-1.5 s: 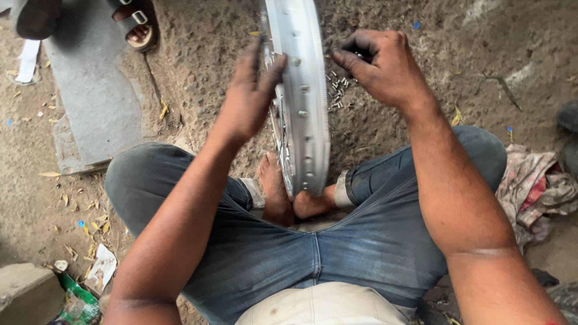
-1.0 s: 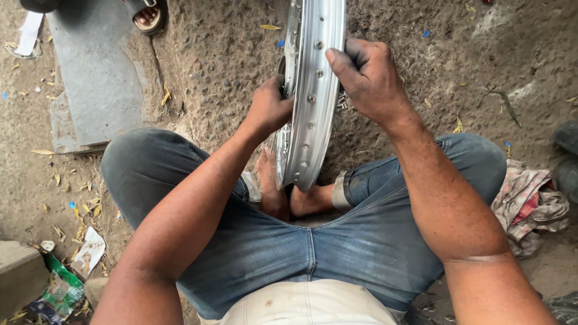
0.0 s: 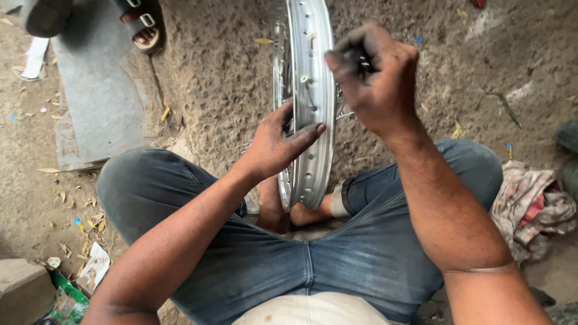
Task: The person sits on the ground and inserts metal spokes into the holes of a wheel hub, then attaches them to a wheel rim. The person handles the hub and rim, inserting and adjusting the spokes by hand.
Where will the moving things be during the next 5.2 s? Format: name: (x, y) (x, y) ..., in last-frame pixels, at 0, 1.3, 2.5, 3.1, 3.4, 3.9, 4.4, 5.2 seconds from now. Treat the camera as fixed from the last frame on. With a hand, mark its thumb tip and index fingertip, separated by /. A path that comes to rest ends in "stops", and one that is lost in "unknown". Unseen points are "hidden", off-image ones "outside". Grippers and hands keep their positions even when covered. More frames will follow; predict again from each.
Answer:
silver wheel rim: (305, 99) (300, 115) (305, 116) (304, 115) (304, 113) (304, 113) (310, 104) (303, 99)
handful of small metal spoke nipples: (363, 63) (335, 56) (344, 67) (335, 69) (334, 67) (335, 73) (390, 29) (363, 62)
left hand: (319, 131)/(310, 110) (337, 135)/(327, 105) (339, 142)/(332, 111) (338, 144)/(331, 121) (339, 146)/(332, 122) (339, 149)/(331, 125) (322, 139)/(322, 115) (314, 109)/(258, 55)
right hand: (334, 58)/(343, 56) (313, 71)/(313, 42) (323, 75)/(314, 55) (316, 77)/(317, 56) (313, 76)/(313, 59) (318, 83)/(323, 65) (361, 35)/(388, 29) (347, 68)/(360, 66)

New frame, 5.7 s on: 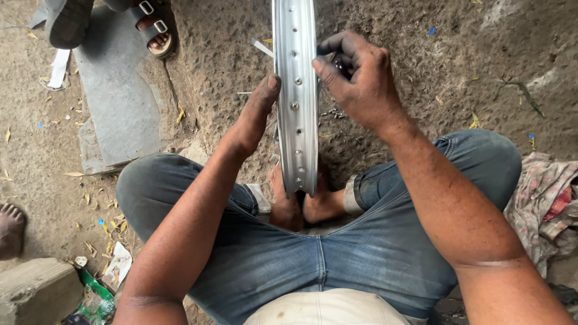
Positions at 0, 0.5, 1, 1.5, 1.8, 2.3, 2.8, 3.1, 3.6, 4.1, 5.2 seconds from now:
silver wheel rim: (296, 90) (291, 100) (293, 104) (269, 107) (293, 103) (293, 97) (296, 94) (294, 94) (296, 96) (306, 95) (304, 96)
metal wheel hub with spokes: hidden (276, 119) (275, 105) (258, 104) (286, 106) (278, 110) (278, 101) (281, 116) hidden hidden hidden
handful of small metal spoke nipples: (340, 65) (326, 76) (312, 87) (298, 98) (306, 94) (319, 87) (333, 79) (328, 78) (327, 76) (342, 63) (318, 53)
left hand: (274, 82)/(287, 67) (281, 94)/(277, 92) (277, 79)/(265, 81) (268, 77)/(258, 63) (293, 99)/(277, 91) (280, 89)/(298, 83) (290, 98)/(299, 100) (288, 100)/(298, 112) (282, 106)/(309, 113) (325, 137)/(311, 117) (328, 127)/(321, 114)
right hand: (317, 62)/(324, 55) (305, 76)/(311, 66) (306, 87)/(314, 91) (283, 107)/(291, 101) (303, 86)/(304, 78) (307, 74)/(308, 64) (310, 72)/(320, 50) (310, 74)/(317, 52) (306, 64)/(313, 48) (321, 57)/(331, 41) (302, 67)/(312, 45)

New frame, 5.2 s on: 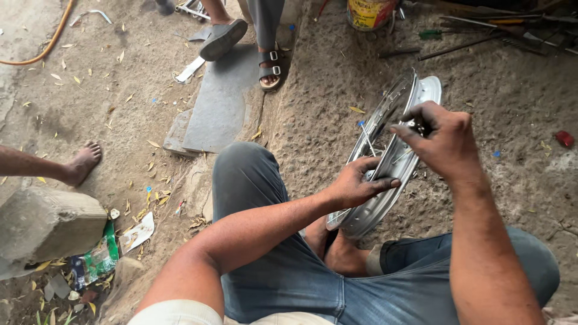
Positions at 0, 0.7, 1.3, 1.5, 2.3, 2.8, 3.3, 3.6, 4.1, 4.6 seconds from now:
handful of small metal spoke nipples: (415, 125) (423, 143) (407, 135) (413, 142) (404, 140) (429, 128) (414, 151) (420, 152) (421, 154) (415, 148)
left hand: (397, 186)/(392, 174) (398, 191)/(393, 176) (392, 187)/(387, 183) (392, 187)/(385, 182) (389, 186)/(383, 185) (392, 189)/(382, 187) (382, 181)/(376, 179) stops
right hand: (397, 131)/(411, 119) (398, 143)/(400, 116) (386, 139)/(393, 119) (395, 141)/(390, 122) (388, 139)/(393, 118) (418, 114)/(420, 109) (392, 152)/(397, 144) (387, 154)/(392, 135) (386, 157)/(390, 137) (382, 154)/(386, 140)

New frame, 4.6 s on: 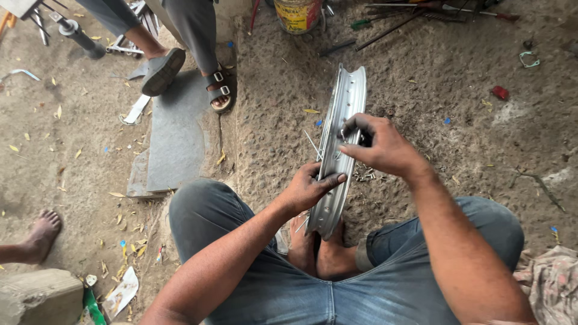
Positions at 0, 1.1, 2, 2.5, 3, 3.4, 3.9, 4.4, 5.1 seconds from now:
silver wheel rim: (337, 150) (338, 150) (338, 149) (344, 141) (347, 148) (347, 152) (337, 152) (366, 156) (359, 152)
metal wheel hub with spokes: hidden hidden hidden hidden hidden hidden hidden (310, 144) (333, 137)
handful of small metal spoke nipples: (363, 138) (359, 135) (362, 136) (371, 142) (363, 143) (357, 144) (350, 145) hidden hidden
left hand: (344, 177)/(340, 177) (344, 179)/(339, 181) (344, 176)/(339, 178) (344, 176)/(341, 175) (341, 179)/(334, 180) (340, 177)/(331, 175) (294, 142)/(316, 147) (313, 151)/(308, 138) (331, 136)/(325, 128)
right hand: (334, 151)/(336, 137) (338, 144)/(348, 129) (339, 149)/(343, 134) (350, 146)/(357, 134) (381, 147)/(386, 140) (378, 141)/(389, 135) (334, 135)/(346, 128) (365, 138)/(368, 132) (415, 118)/(419, 131)

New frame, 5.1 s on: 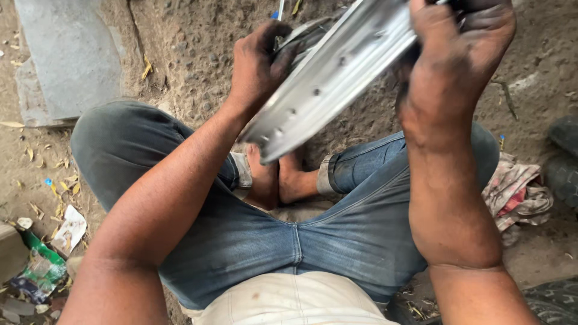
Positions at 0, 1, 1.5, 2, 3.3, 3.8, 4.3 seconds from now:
silver wheel rim: (348, 63) (447, 99) (465, 106) (449, 40) (566, 30) stops
metal wheel hub with spokes: (300, 43) (204, 49) hidden hidden hidden hidden hidden
left hand: (296, 41)/(289, 29) outside unknown

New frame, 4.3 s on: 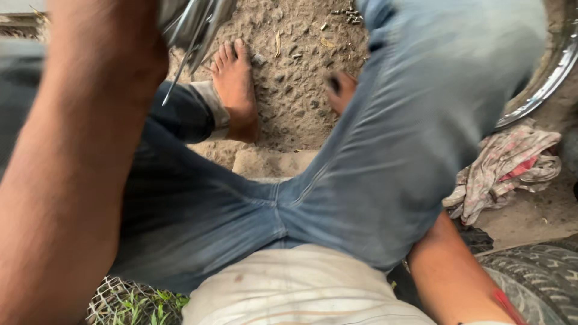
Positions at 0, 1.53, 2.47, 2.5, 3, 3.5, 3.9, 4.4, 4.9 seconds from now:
metal wheel hub with spokes: hidden (205, 5) (199, 31) (197, 31) (195, 29) (166, 11) outside outside outside
right hand: (348, 42)/(350, 40) (353, 20)/(335, 24) (383, 33)/(376, 50) (383, 29)/(377, 45) unknown

